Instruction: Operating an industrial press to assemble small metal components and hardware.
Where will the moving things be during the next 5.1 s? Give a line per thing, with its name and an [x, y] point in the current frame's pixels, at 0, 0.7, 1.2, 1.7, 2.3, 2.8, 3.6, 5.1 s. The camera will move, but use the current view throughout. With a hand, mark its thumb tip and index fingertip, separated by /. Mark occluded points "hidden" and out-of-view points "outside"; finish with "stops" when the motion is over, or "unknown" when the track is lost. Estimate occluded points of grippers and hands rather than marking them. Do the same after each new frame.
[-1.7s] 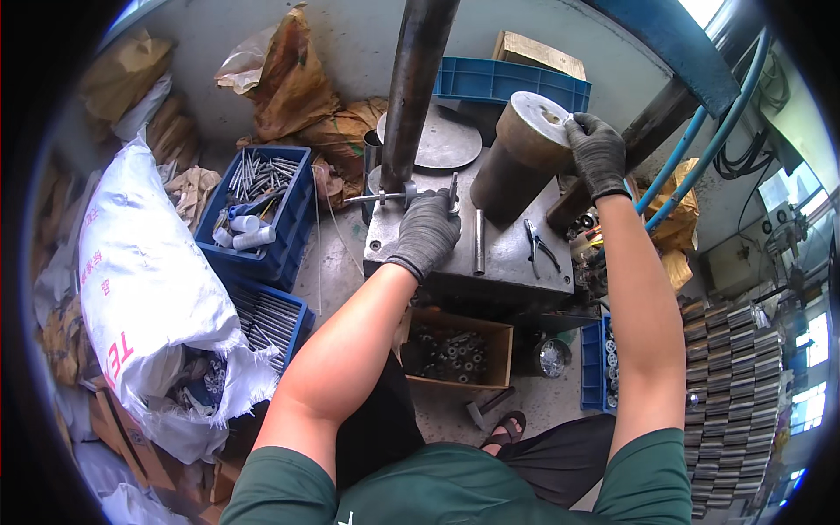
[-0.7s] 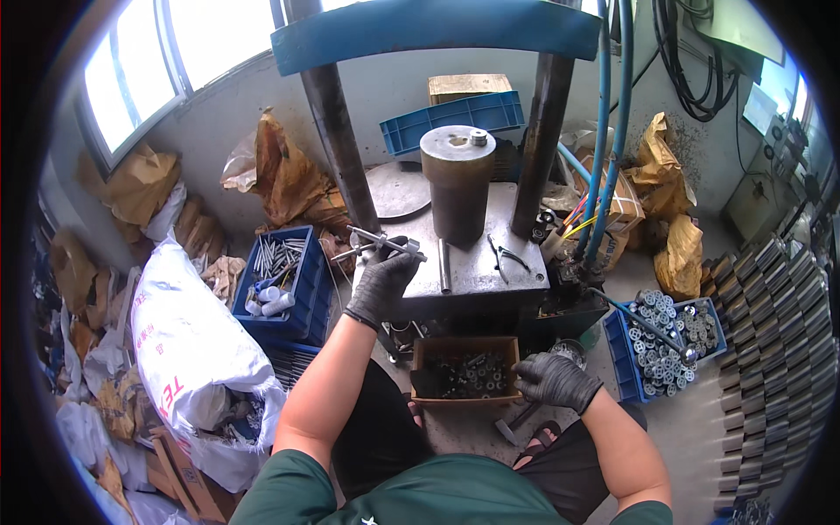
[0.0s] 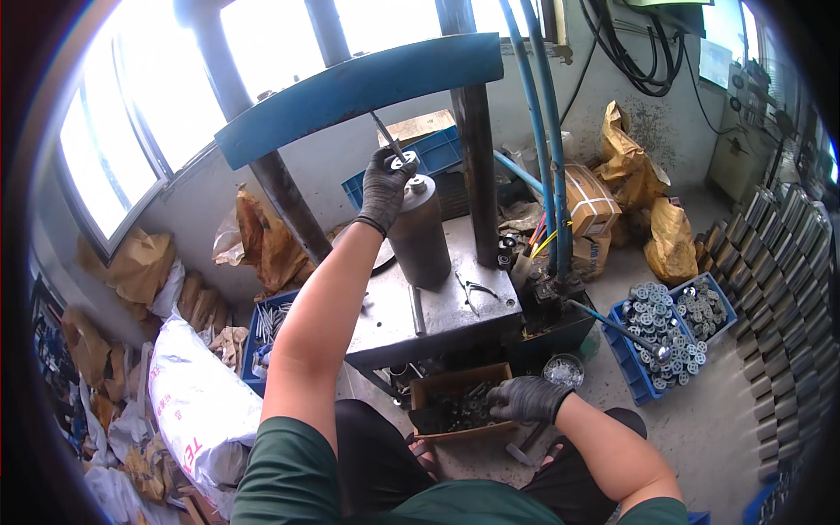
blue press lever with chrome knob: [617, 327] [617, 327] [599, 331] [601, 348] [598, 337] [608, 301] [602, 342] [611, 309]
left hand: [413, 165]/[398, 145] [426, 164]/[414, 146] [433, 166]/[417, 147] [431, 164]/[413, 146] [429, 164]/[411, 147] [430, 163]/[416, 147] stops
right hand: [493, 413]/[493, 399] [528, 412]/[523, 388] [623, 388]/[621, 372] [616, 412]/[622, 409] [625, 390]/[621, 380] [639, 274]/[636, 258] [622, 399]/[623, 393] [636, 292]/[633, 278]

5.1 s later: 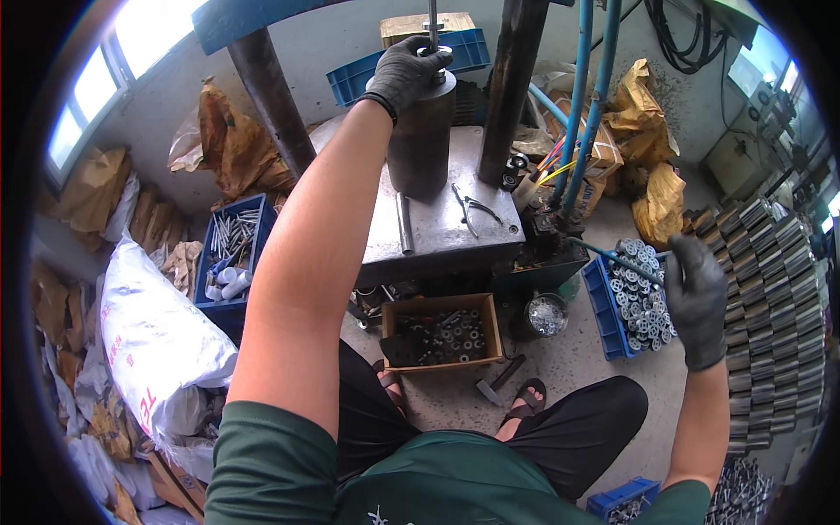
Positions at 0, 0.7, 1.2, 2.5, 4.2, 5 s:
steel shaft with round hub: [433, 51] [435, 53] [492, 290] [480, 343] hidden hidden
blue press lever with chrome knob: [625, 262] [619, 204] [602, 266] [628, 276] stops
left hand: [445, 59]/[432, 47] [437, 67]/[431, 44] [498, 309]/[495, 270] [480, 339]/[481, 315] [418, 331]/[422, 328] [318, 189]/[319, 186]
right hand: [671, 256]/[670, 240] [648, 115]/[655, 116] [611, 317]/[614, 295] [488, 326]/[472, 325] [592, 516]/[590, 517] [661, 354]/[661, 341]

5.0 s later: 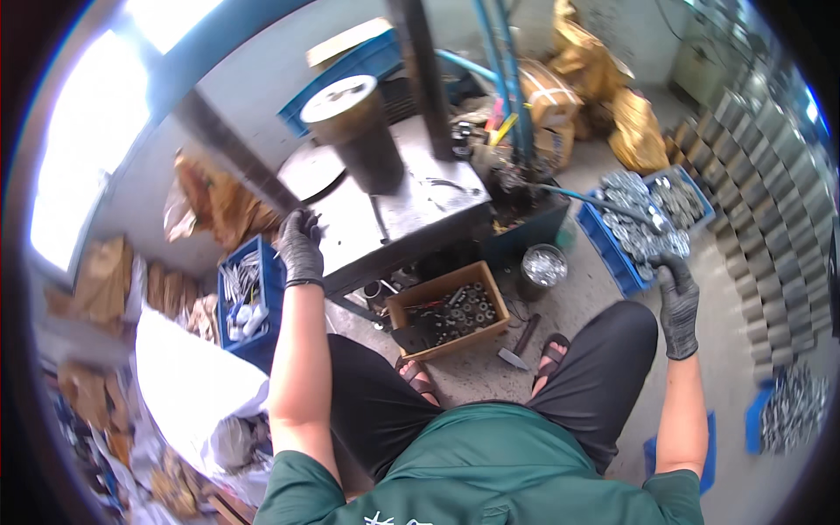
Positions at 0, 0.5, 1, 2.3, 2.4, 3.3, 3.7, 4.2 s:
steel shaft with round hub: [310, 222] [318, 224] [311, 214] [336, 209] [334, 206] [354, 202] [360, 213] [321, 202]
left hand: [298, 213]/[298, 210] [286, 242]/[291, 239] [298, 212]/[299, 210] [344, 207]/[344, 202] [340, 208]/[340, 199] [349, 214]/[344, 203] [365, 221]/[362, 218] [342, 208]/[331, 194]
right hand: [660, 269]/[657, 257] [535, 317]/[532, 307] [504, 322]/[499, 315] [452, 309]/[451, 300] [452, 300]/[450, 292] [376, 77]/[377, 73] [472, 230]/[467, 218] [494, 316]/[497, 307]

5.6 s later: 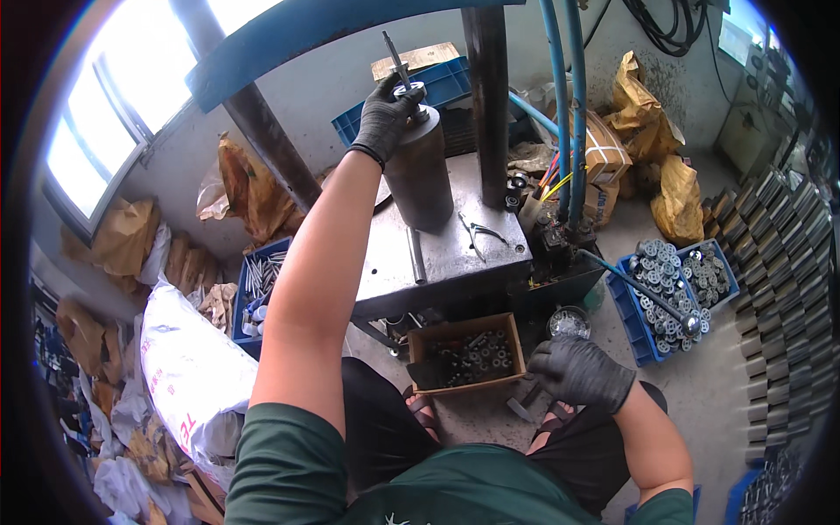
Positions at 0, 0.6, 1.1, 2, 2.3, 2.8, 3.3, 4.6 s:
blue press lever with chrome knob: [635, 283] [616, 281] [617, 304] [617, 293] [631, 229] [613, 291] [614, 288] [624, 217]
left hand: [424, 92]/[409, 76] [430, 91]/[412, 74] [432, 90]/[414, 74] [427, 89]/[415, 77] [425, 89]/[416, 81] [427, 90]/[414, 84] [430, 91]/[417, 85] [436, 113]/[426, 101]
right hand: [544, 381]/[539, 371] [647, 336]/[640, 322] [631, 381]/[639, 377] [646, 353]/[639, 342] [660, 147]/[659, 133] [637, 358]/[631, 343] [642, 348]/[636, 333] [640, 124]/[647, 123]

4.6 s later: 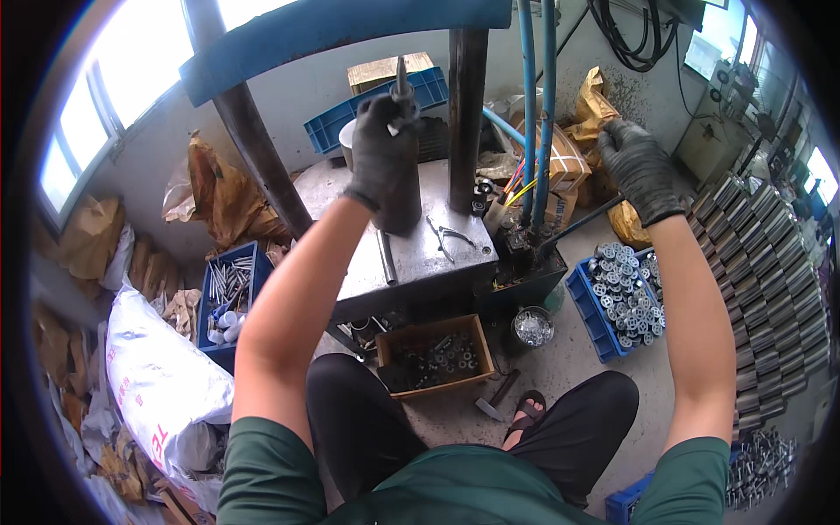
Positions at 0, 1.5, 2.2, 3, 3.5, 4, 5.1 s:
steel shaft with round hub: [402, 101] [459, 335] [528, 343] [607, 491] hidden hidden hidden
blue press lever with chrome knob: [587, 218] [594, 272] stops
left hand: [412, 117]/[404, 105] [464, 342]/[462, 318] [427, 313]/[433, 294] [435, 382]/[443, 378] [426, 384]/[435, 378] [437, 385]/[446, 379] [324, 435]/[320, 430]
right hand: [605, 133]/[611, 132] [505, 337]/[492, 334] [540, 320]/[521, 332] [627, 484]/[624, 485] [618, 491]/[623, 496] [633, 464]/[632, 463] [553, 341]/[555, 341]

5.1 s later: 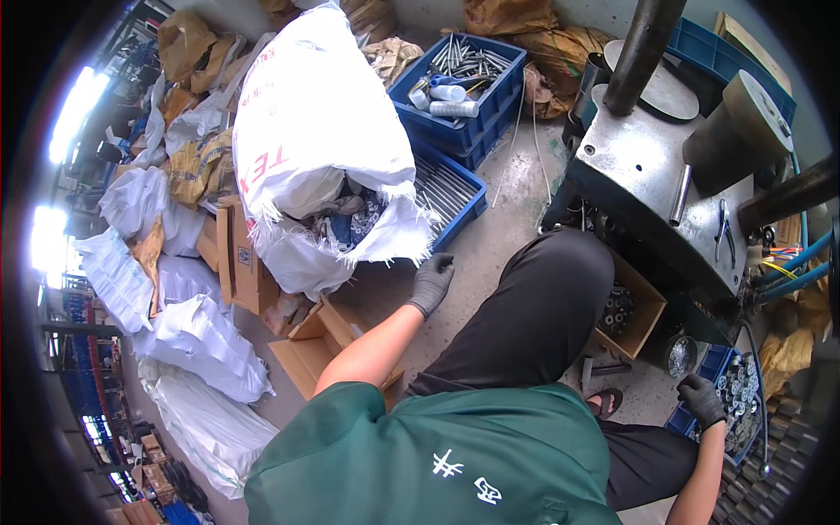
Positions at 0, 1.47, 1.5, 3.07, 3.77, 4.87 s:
plain steel rod: hidden [684, 166] [682, 165] [690, 158] [717, 336] [728, 331]
small steel ring: hidden hidden hidden [639, 309] [745, 325] [725, 328]
left hand: [450, 266]/[449, 258] [695, 136]/[697, 132] [700, 135]/[702, 131] [693, 186]/[683, 179] [688, 358]/[700, 341] [698, 348]/[709, 334]
right hand: [682, 389]/[680, 390] [669, 360]/[669, 354] [665, 359]/[666, 352] [638, 313]/[640, 301] [744, 338]/[753, 319] [734, 326]/[727, 307]

